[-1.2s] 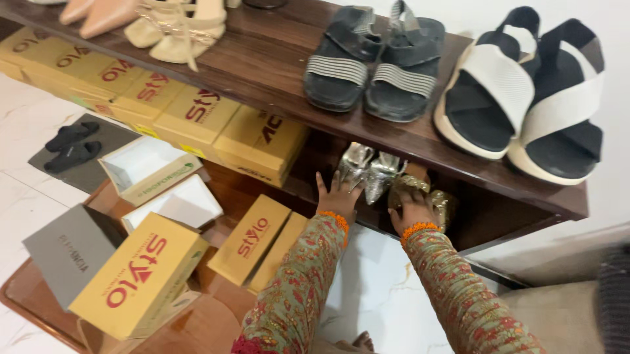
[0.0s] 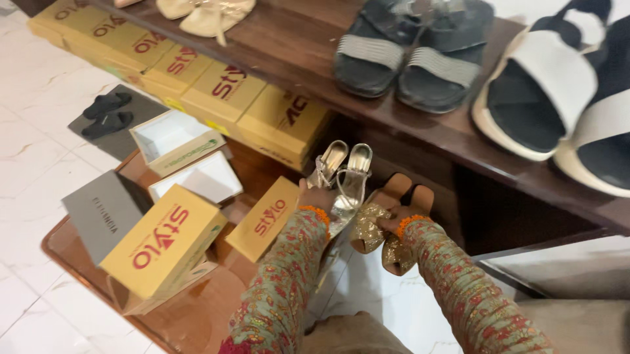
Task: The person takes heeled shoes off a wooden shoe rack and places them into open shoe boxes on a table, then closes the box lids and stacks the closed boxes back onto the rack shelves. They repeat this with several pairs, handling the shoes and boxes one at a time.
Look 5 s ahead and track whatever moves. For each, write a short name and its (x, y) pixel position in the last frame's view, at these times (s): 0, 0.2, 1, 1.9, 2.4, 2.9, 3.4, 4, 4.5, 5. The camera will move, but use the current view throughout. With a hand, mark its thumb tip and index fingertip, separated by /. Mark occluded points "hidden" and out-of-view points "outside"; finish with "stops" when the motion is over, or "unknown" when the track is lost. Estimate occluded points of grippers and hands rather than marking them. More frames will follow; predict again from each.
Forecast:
pair of silver heels: (340, 185) (312, 196) (258, 225) (278, 210) (253, 201) stops
pair of gold glitter sandals: (392, 224) (355, 233) (316, 230) (306, 254) (306, 267) stops
closed tan Stylo shoe box: (163, 246) (163, 246) (163, 246) (163, 246) (163, 246) (165, 236) (168, 249) (203, 236) (291, 255) (371, 222)
left hand: (333, 223)/(337, 193) (296, 227)/(305, 208) (264, 251)/(264, 237) (273, 236)/(284, 223) (228, 233)/(230, 212) (163, 263)/(141, 270) (147, 270)/(146, 287) (179, 247)/(170, 271) (249, 229)/(230, 246) (315, 186)/(296, 191)
right hand: (375, 223)/(387, 216) (337, 239)/(349, 223) (311, 246)/(320, 240) (302, 271)/(311, 255) (272, 236)/(279, 227) (215, 234)/(229, 200) (221, 243)/(239, 224) (247, 216)/(264, 200) (346, 225)/(368, 218) (438, 210)/(453, 201)

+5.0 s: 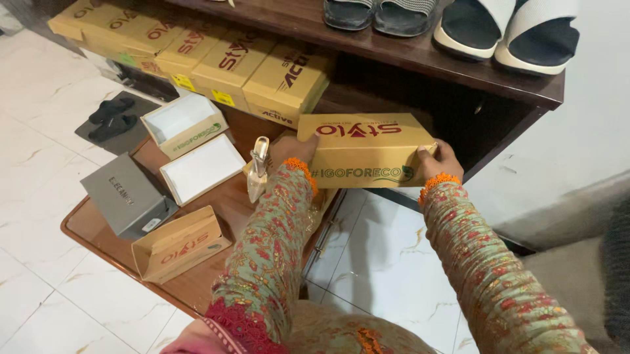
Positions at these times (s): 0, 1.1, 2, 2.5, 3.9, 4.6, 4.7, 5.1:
closed tan Stylo shoe box: (364, 149) (363, 131) (354, 131) (352, 132) (352, 109) (352, 109) hidden hidden
left hand: (315, 135)/(298, 146) (359, 152)/(363, 118) (355, 151)/(358, 115) (356, 146)/(358, 113) (278, 243)/(289, 218) (83, 295)/(70, 264) (61, 300)/(64, 267) (70, 269)/(61, 244)
right hand: (421, 144)/(434, 139) (378, 142)/(403, 124) (369, 139)/(391, 115) (371, 134)/(385, 112) (311, 247)/(306, 218) (113, 293)/(106, 270) (82, 298)/(68, 270) (139, 252)/(128, 224)

